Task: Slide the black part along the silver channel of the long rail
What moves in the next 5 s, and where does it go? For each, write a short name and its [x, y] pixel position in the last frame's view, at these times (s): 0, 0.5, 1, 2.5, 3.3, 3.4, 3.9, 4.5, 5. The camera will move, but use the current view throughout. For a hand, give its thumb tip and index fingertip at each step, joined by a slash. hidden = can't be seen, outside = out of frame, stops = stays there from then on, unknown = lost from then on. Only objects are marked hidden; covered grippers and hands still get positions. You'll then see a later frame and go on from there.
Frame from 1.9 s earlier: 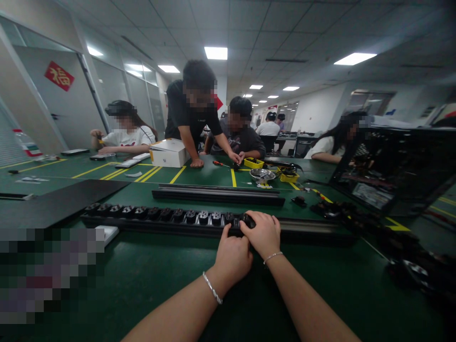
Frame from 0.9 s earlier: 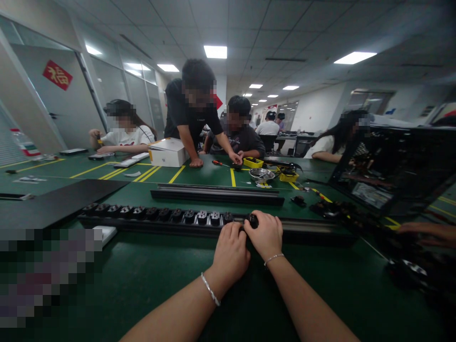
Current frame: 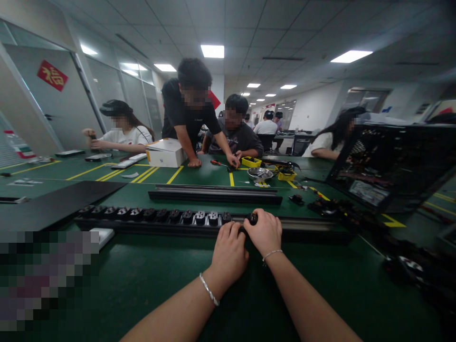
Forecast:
black round socket module: [253, 219] [256, 218] [257, 218] [259, 218] [261, 220] stops
right hand: [249, 220]/[252, 217] [252, 220]/[255, 213] [254, 220]/[257, 214] [257, 220]/[259, 212] [259, 220]/[258, 215] [258, 219]/[258, 215] [259, 219]/[260, 212] stops

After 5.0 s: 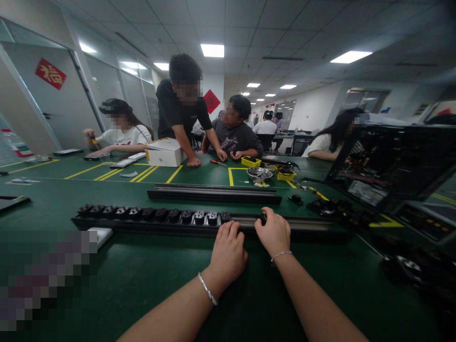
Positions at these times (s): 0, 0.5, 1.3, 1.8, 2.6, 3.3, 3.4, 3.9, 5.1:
black round socket module: [263, 219] [264, 219] [265, 219] [268, 220] stops
left hand: [242, 248]/[245, 239] [243, 248]/[244, 239] [243, 248]/[244, 239] [243, 248]/[244, 239] [242, 244]/[243, 239] [245, 243]/[241, 238] [244, 243]/[240, 237] [240, 241]/[238, 236] [244, 244]/[248, 229]
right hand: [261, 219]/[262, 211] [262, 219]/[263, 210] [264, 219]/[265, 211] [266, 220]/[268, 211] [268, 221]/[270, 213] [269, 222]/[270, 215] [269, 223]/[269, 216] [264, 221]/[264, 216] [267, 221]/[270, 214]

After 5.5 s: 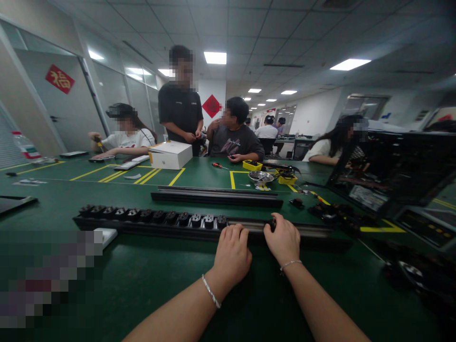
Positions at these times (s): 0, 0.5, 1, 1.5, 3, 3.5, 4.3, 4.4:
black round socket module: [273, 224] [275, 224] [276, 225] [276, 224] [281, 224] [284, 224] stops
right hand: [270, 224]/[272, 216] [272, 224]/[274, 216] [272, 224]/[275, 216] [275, 224]/[276, 216] [278, 225]/[280, 214] [280, 225]/[283, 214] stops

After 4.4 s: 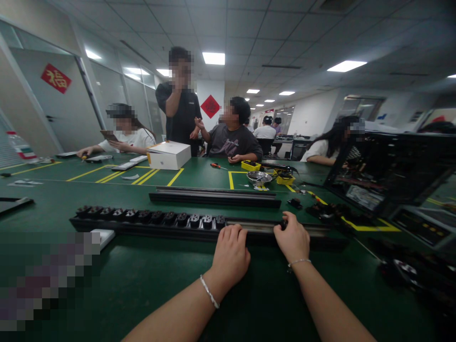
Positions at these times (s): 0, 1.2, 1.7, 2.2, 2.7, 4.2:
black round socket module: [284, 224] [288, 224] [290, 224] [291, 224] [292, 224] [297, 224]
right hand: [281, 225]/[283, 214] [285, 225]/[289, 213] [286, 225]/[291, 213] [287, 225]/[292, 213] [288, 225]/[292, 214] [292, 225]/[296, 215]

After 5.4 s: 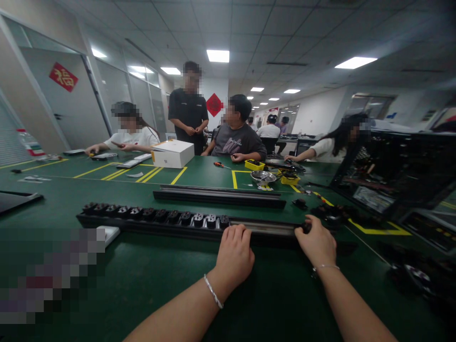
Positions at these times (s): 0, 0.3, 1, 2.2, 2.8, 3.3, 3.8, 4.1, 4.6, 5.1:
black round socket module: [306, 227] [309, 227] [313, 227] [316, 227] [319, 227] [323, 228] [328, 229] [330, 229] [338, 230] [344, 232]
right hand: [301, 227]/[306, 217] [304, 227]/[308, 216] [308, 228]/[311, 220] [308, 227]/[315, 222] [312, 227]/[318, 221] [314, 228]/[321, 222] [319, 227]/[328, 224] [320, 228]/[330, 224] [329, 229]/[335, 225] [334, 229]/[344, 226]

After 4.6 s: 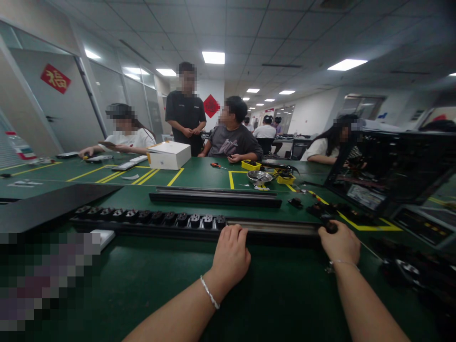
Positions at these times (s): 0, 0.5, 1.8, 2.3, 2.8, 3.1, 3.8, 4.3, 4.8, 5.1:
black round socket module: [331, 227] [337, 229] [352, 232] [365, 238] [369, 240] [371, 241] hidden hidden hidden hidden
left hand: [244, 247]/[248, 231] [244, 247]/[249, 231] [244, 247]/[248, 231] [244, 247]/[248, 231] [244, 247]/[248, 231] [244, 247]/[249, 232] [240, 237]/[233, 218] [240, 240]/[238, 220] [241, 244]/[244, 224] [240, 243]/[242, 221]
right hand: [322, 226]/[328, 223] [327, 226]/[337, 223] [339, 228]/[350, 228] [351, 231]/[359, 231] unknown

